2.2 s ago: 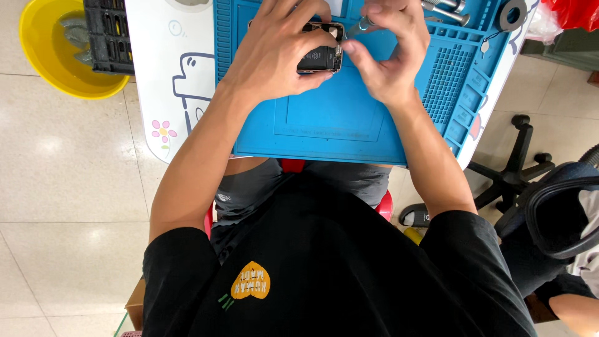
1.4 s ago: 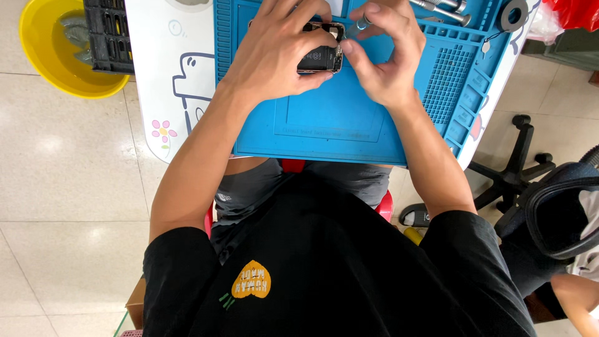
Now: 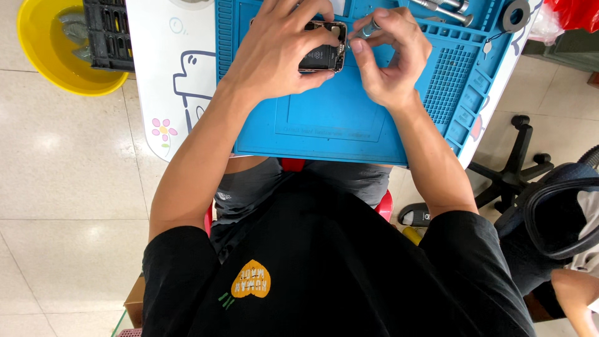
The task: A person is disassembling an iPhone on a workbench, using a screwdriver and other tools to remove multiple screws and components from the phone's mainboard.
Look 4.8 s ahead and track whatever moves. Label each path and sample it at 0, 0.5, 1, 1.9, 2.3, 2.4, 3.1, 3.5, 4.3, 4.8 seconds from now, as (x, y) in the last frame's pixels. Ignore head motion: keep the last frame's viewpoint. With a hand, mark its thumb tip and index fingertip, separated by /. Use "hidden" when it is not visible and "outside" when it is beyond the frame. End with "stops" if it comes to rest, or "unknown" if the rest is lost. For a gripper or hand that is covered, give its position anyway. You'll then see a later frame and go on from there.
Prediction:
teal precision screwdriver: (365, 32) (365, 31) (358, 44) (360, 43) (364, 33) (365, 34) (362, 36) (355, 41) (362, 34) (362, 34)
right hand: (357, 39)/(376, 18) (359, 36)/(376, 16) (343, 52)/(371, 35) (359, 45)/(380, 22) (362, 39)/(381, 15) (363, 40)/(379, 13) (358, 44)/(374, 26) (350, 47)/(364, 28) (351, 43)/(372, 25) (348, 46)/(371, 27)

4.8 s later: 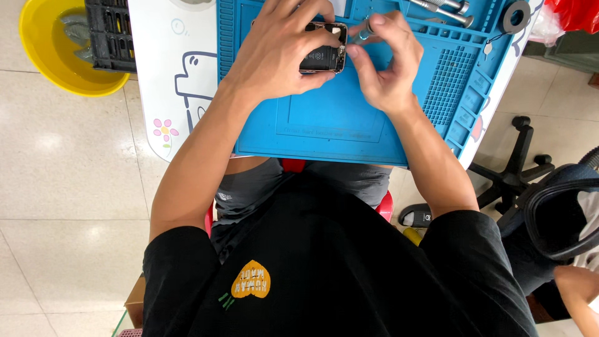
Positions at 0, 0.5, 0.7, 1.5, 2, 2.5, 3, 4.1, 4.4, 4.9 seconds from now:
teal precision screwdriver: (362, 36) (363, 36) (365, 35) (389, 4) (388, 2) (393, 9) (402, 8) (391, 5) (392, 1) outside
left hand: (336, 68)/(335, 46) (336, 68)/(333, 45) (336, 68)/(332, 45) (334, 61)/(331, 45) (334, 61)/(331, 45) (333, 60)/(332, 43) (334, 61)/(331, 44) (334, 47)/(331, 32) (341, 33)/(336, 22) (371, 10)/(359, 2)
right hand: (348, 48)/(370, 29) (351, 46)/(376, 22) (357, 44)/(381, 21) (412, 0)/outside outside (382, 13)/(406, 18) (390, 11)/(420, 11) (408, 5)/outside outside (415, 1)/outside

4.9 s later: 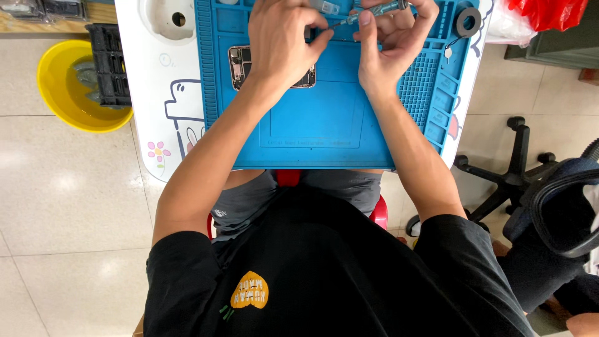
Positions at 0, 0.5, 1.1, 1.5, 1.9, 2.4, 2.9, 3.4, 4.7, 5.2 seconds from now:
teal precision screwdriver: (373, 12) (370, 9) (363, 26) (340, 43) (337, 42) (335, 44) (326, 51) (321, 44) (317, 49) (320, 50)
left hand: (336, 30)/(324, 24) (329, 25)/(322, 29) (302, 99)/(297, 46) (306, 97)/(296, 47) (306, 97)/(296, 47) (306, 97)/(297, 48) (306, 96)/(296, 48) (307, 94)/(295, 47) (309, 91)/(297, 68) (309, 89)/(297, 67)
right hand: (367, 17)/(403, 2) (382, 8)/outside (359, 32)/(387, 11) (335, 47)/(351, 29) (331, 46)/(346, 28) (332, 47)/(347, 29) (325, 53)/(333, 39) (323, 48)/(327, 33) (316, 54)/(323, 46) (322, 52)/(323, 39)

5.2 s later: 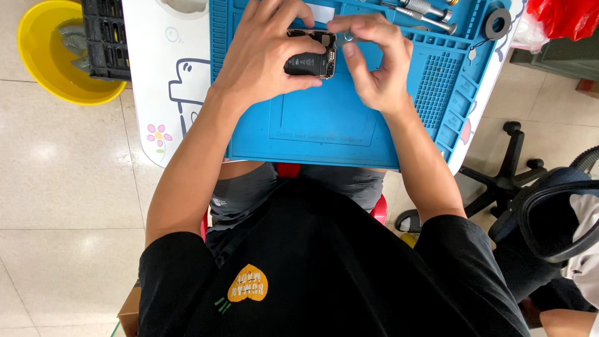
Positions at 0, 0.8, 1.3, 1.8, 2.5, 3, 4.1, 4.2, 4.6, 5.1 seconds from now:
teal precision screwdriver: (346, 37) (345, 40) (349, 36) (360, 31) (359, 31) (350, 33) (350, 41) (348, 37) (351, 30) (350, 30)
right hand: (348, 40)/(352, 26) (355, 42)/(349, 33) (341, 51)/(357, 30) (352, 34)/(372, 18) (352, 35)/(372, 19) (351, 38)/(364, 19) (337, 53)/(359, 33) (344, 46)/(358, 35) (346, 36)/(363, 23) (354, 30)/(359, 12)

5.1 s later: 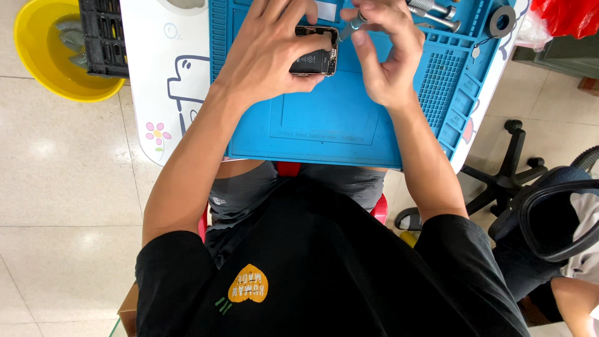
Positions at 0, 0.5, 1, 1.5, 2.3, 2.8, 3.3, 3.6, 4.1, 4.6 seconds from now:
teal precision screwdriver: (353, 26) (349, 35) (351, 33) (360, 22) (369, 14) (367, 15) (381, 40) (380, 46) (377, 55) (373, 50)
right hand: (357, 26)/(363, 8) (350, 42)/(358, 27) (338, 48)/(361, 34) (356, 31)/(377, 7) (366, 20)/(385, 11) (373, 15)/(393, 4) (378, 41)/(417, 35) (375, 45)/(393, 40) (362, 48)/(367, 45) (360, 49)/(362, 40)

